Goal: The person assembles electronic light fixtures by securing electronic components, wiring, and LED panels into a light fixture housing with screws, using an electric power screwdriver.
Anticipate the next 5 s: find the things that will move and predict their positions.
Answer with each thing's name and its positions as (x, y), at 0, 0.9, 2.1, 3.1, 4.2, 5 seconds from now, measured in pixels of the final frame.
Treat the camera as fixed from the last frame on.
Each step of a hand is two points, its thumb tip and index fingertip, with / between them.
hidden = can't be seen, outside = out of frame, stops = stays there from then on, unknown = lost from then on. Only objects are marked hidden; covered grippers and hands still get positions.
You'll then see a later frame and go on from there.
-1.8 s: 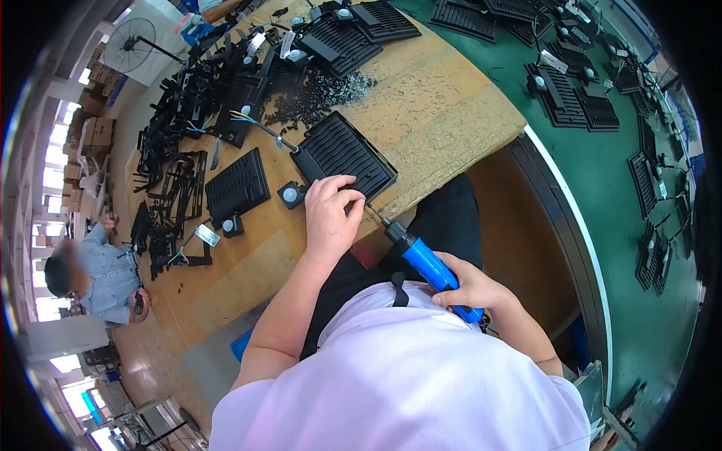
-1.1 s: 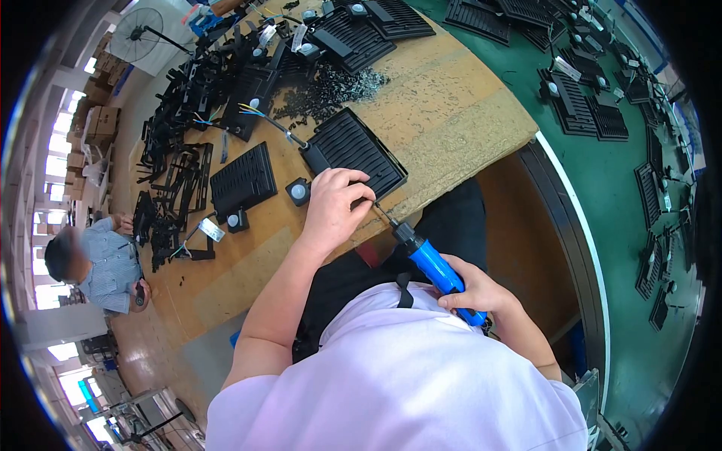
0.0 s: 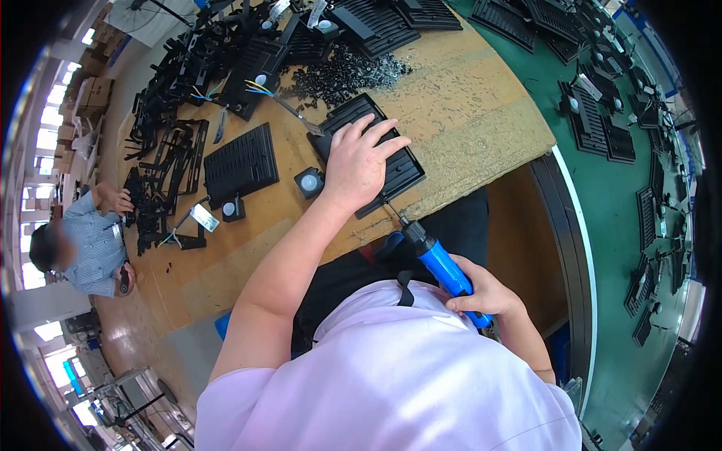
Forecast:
blue electric screwdriver: (444, 269) (440, 273) (436, 270) (454, 276) (474, 265) (399, 286)
black floodlight with sensor: (367, 154) (367, 155) (366, 153) (368, 155) (184, 267) (286, 332)
left hand: (378, 152)/(405, 141) (379, 152)/(404, 140) (379, 152)/(404, 136) (392, 164)/(406, 136) (158, 271)/(153, 265) (298, 344)/(296, 343)
right hand: (446, 309)/(441, 260) (436, 312)/(437, 265) (432, 305)/(431, 266) (446, 314)/(454, 262) (478, 277)/(484, 247) (395, 309)/(422, 268)

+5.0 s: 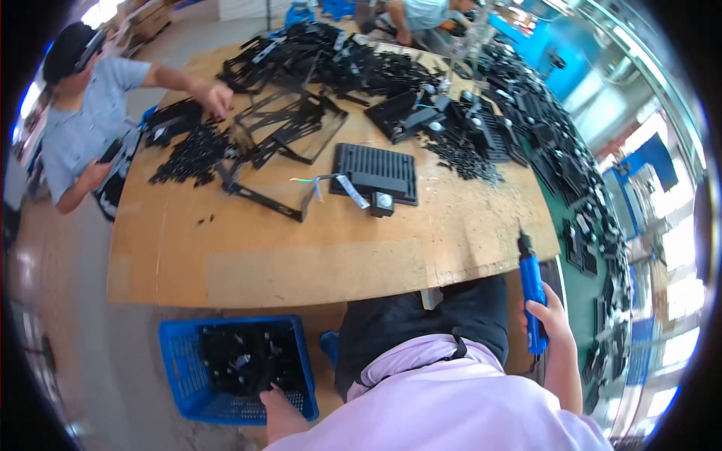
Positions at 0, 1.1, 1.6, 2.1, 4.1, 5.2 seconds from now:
blue electric screwdriver: (531, 288) (535, 211) stops
floodlight with white LED face: hidden hidden hidden hidden (636, 164) (139, 174)
bunch of black floodlights: hidden (591, 365) (591, 365) (591, 365) hidden (291, 17)
left hand: (270, 383)/(263, 381) (377, 300)/(370, 291) (520, 247)/(511, 242) (582, 222)/(573, 204) (635, 156)/(628, 157) (85, 206)/(106, 201)
right hand: (526, 304)/(527, 287) (530, 214)/(533, 214) (601, 323)/(609, 330) (605, 334)/(612, 347) (653, 278)/(656, 279) outside

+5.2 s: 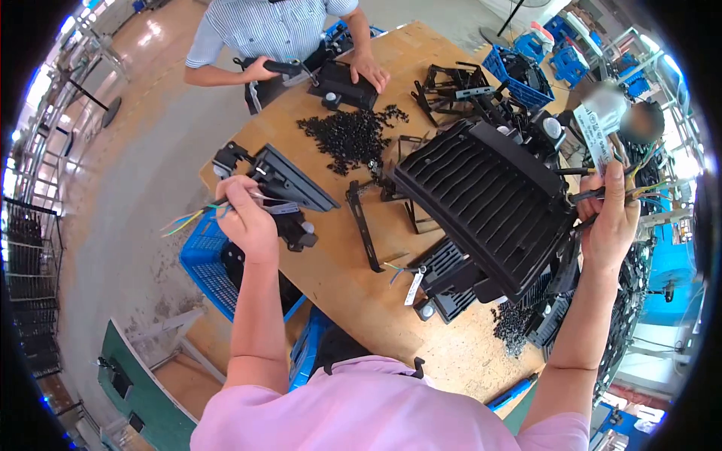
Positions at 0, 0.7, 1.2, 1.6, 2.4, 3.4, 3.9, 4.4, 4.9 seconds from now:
floodlight with white LED face: (291, 180) (361, 189) (368, 185) stops
black floodlight with sensor: (284, 223) (330, 223) (355, 223) stops
bunch of black floodlights: (487, 209) (514, 182) (549, 189) (585, 238) (599, 260) (585, 285) (584, 288) (592, 297) (578, 308)
bunch of black metal brackets: (432, 180) (432, 180) (432, 180) (445, 174) (463, 178) (472, 143) (472, 143) hidden hidden
black metal bracket: hidden hidden (440, 185) (440, 185) (440, 185) (440, 185) (463, 202) (559, 195) (554, 188)
left hand: (228, 176)/(251, 181) (337, 230)/(345, 237) (374, 263)/(371, 174) (455, 220)/(460, 180) (465, 213)/(479, 195) (454, 160)/(446, 121) (434, 189)/(444, 185) (510, 173)/(525, 165) (523, 191)/(530, 167)
right hand: (615, 158)/(603, 170) (587, 122)/(577, 143) (634, 152)/(621, 167) (657, 223)/(645, 231) (656, 257)/(647, 259) (652, 299)/(644, 298) (650, 296)/(641, 299) (650, 311)/(644, 309) (644, 319)/(640, 316)

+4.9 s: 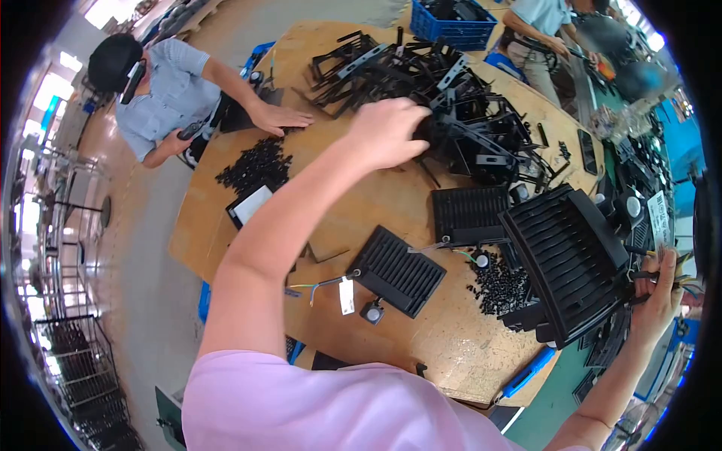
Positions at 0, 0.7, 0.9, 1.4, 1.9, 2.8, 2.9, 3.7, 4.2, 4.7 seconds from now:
bunch of black floodlights: (566, 265) (387, 150) (336, 140) (314, 145) (315, 167) (355, 173) stops
black metal bracket: (322, 257) (296, 225) (262, 219) (293, 239) (309, 283) (232, 212) (259, 222) (199, 257) (233, 254) (471, 195)
black metal bracket: hidden hidden hidden hidden hidden (316, 232) (313, 218) (343, 236) hidden hidden
left hand: (419, 148)/(420, 114) (338, 241)/(335, 234) (343, 237)/(341, 219) (353, 268)/(348, 263) (358, 259)/(354, 255) (275, 219)/(287, 219) (302, 226)/(308, 225) (160, 269)/(165, 265) (188, 254)/(203, 249) (496, 228)/(498, 212)
right hand: (669, 256)/(662, 252) (428, 3)/(428, 25) (318, 24)/(333, 51) (278, 81)/(294, 97) (293, 138)/(311, 146) (328, 235)/(332, 221) (326, 229)/(333, 223) (341, 233)/(343, 230) (526, 129)/(535, 129) (577, 192)/(585, 183)

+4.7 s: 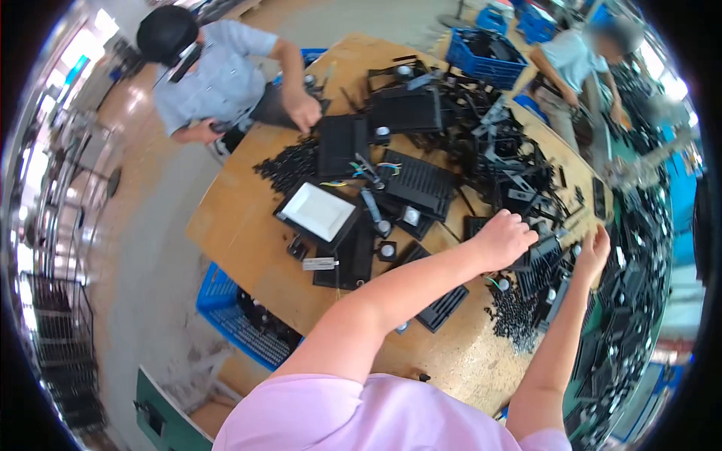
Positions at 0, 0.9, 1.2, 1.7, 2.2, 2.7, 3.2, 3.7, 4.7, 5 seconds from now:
floodlight with white LED face: (318, 212) (325, 211) (461, 175) (448, 180) (444, 193) (443, 193) (442, 200) stops
black floodlight with sensor: (343, 145) (343, 145) (343, 145) (343, 145) (345, 147) (342, 115) (432, 150) (422, 154) stops
left hand: (524, 253)/(528, 239) (274, 210)/(286, 215) (350, 202)/(340, 191) (321, 188)/(312, 182) (335, 140)/(321, 149) (333, 112)/(315, 113) (416, 134)/(412, 142) (416, 140)/(400, 141) (332, 180)/(326, 157) (319, 175)/(316, 154)
right hand: (589, 231)/(597, 225) (370, 222)/(382, 217) (496, 186)/(487, 189) (481, 182)/(479, 185) (475, 203)/(473, 207) (474, 204)/(471, 207) (477, 219)/(484, 211) (507, 266)/(519, 237) (523, 292)/(529, 270) (523, 296)/(529, 275)

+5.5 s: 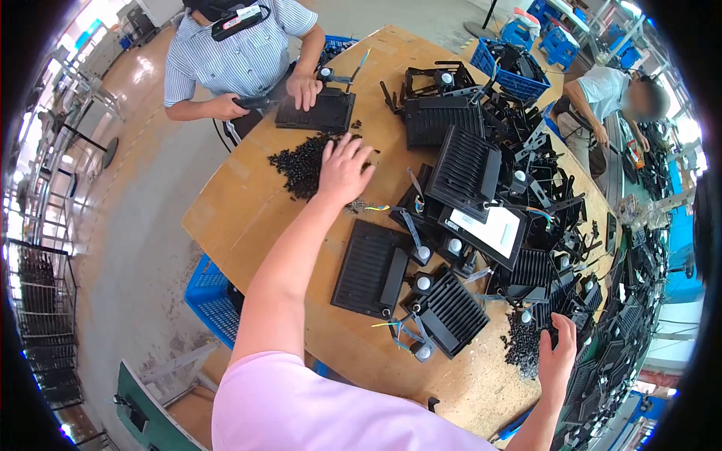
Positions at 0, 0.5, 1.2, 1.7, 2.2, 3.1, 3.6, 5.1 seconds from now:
pair of black floodlights: hidden hidden hidden outside outside outside outside (563, 331)
left hand: (368, 167)/(366, 148) (349, 161)/(346, 154) (343, 180)/(343, 166) unknown

